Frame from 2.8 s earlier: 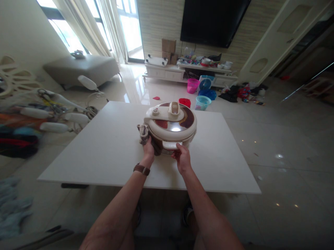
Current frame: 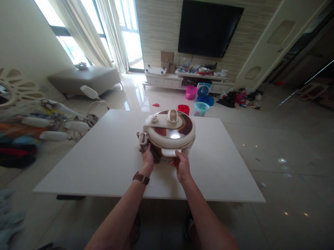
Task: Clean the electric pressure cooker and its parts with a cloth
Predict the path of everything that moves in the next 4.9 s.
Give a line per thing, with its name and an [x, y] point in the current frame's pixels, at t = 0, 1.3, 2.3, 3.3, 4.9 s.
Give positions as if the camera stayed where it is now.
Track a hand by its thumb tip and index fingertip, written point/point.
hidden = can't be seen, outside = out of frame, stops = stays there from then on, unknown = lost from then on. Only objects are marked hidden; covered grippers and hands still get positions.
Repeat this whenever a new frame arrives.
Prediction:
brown folded cloth: [145, 144] [145, 144] hidden [167, 131] hidden
right hand: [175, 149]/[174, 155] [175, 150]/[174, 155] [175, 150]/[174, 155] [175, 150]/[174, 155] [187, 150]/[185, 151]

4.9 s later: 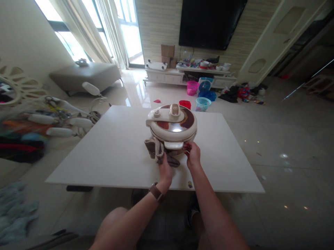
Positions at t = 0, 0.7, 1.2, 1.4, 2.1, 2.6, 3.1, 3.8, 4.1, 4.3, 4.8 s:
right hand: [189, 143]/[187, 144] [186, 143]/[192, 135] stops

